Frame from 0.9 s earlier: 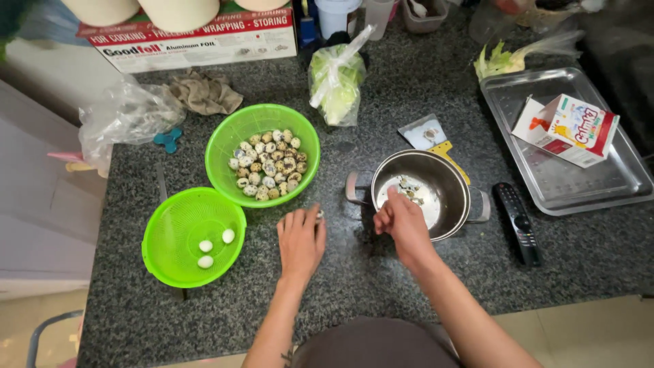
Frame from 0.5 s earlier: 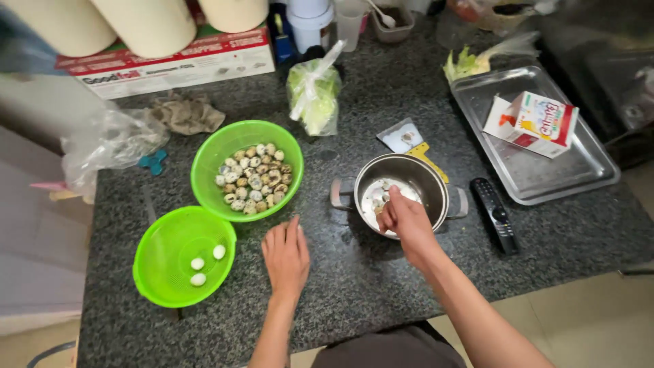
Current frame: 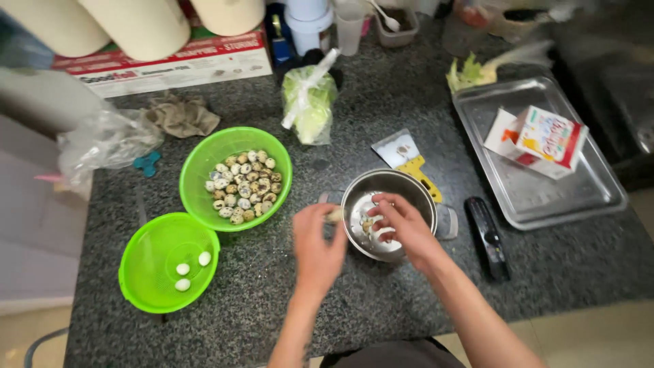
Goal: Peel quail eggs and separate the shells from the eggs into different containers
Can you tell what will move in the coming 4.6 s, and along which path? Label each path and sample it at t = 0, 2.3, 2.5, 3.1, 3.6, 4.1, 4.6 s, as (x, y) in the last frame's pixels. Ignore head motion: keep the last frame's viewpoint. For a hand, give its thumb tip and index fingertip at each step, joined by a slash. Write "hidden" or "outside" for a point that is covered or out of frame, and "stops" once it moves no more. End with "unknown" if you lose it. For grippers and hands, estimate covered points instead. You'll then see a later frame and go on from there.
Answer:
speckled quail egg: (334, 215) (389, 187) (389, 190) (401, 199) (400, 202) (401, 198) (403, 198)
right hand: (381, 202)/(374, 198) (395, 187)/(390, 176) (394, 192)/(390, 179) (406, 202)/(404, 187) (400, 206)/(400, 193) (407, 200)/(400, 188) (406, 199)/(399, 187)

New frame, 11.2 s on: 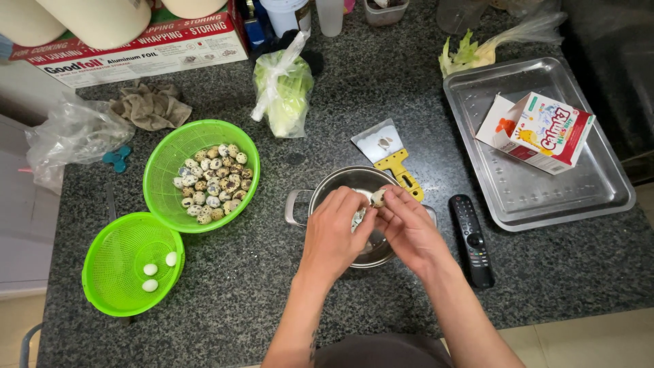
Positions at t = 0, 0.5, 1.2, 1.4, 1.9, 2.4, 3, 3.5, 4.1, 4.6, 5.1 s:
right hand: (388, 193)/(383, 189) (388, 192)/(382, 192) (389, 193)/(384, 193) (389, 192)/(384, 193) (387, 193)/(377, 190) (386, 195)/(377, 191) (384, 196)/(377, 191) (383, 197)/(372, 194) stops

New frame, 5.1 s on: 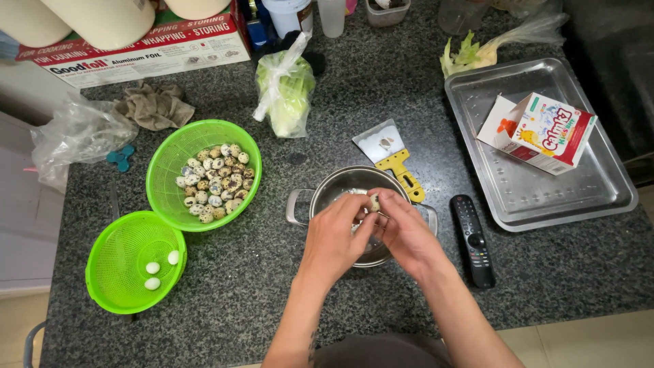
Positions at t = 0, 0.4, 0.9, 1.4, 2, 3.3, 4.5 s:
speckled quail egg: (374, 203) (374, 206) (382, 214) (358, 202) (365, 198) (385, 198) (382, 201)
left hand: (376, 215)/(373, 210) (370, 213)/(369, 212) (370, 218)/(366, 219) (359, 217)/(355, 196) (364, 211)/(362, 195) (375, 203)/(374, 206) (373, 205)/(375, 203)
right hand: (381, 195)/(370, 191) (380, 201)/(374, 193) (390, 213)/(384, 198) (374, 201)/(368, 194) (370, 200)/(364, 186) (381, 209)/(389, 188) (389, 198)/(383, 184)

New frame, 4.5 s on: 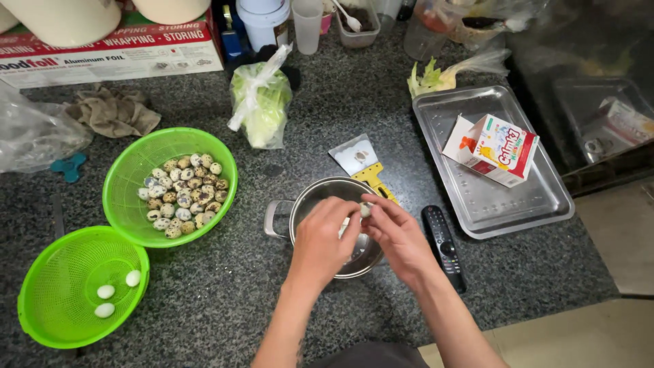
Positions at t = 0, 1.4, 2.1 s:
left hand: (358, 213)/(360, 211) (355, 216)/(352, 220) (353, 220)/(348, 227)

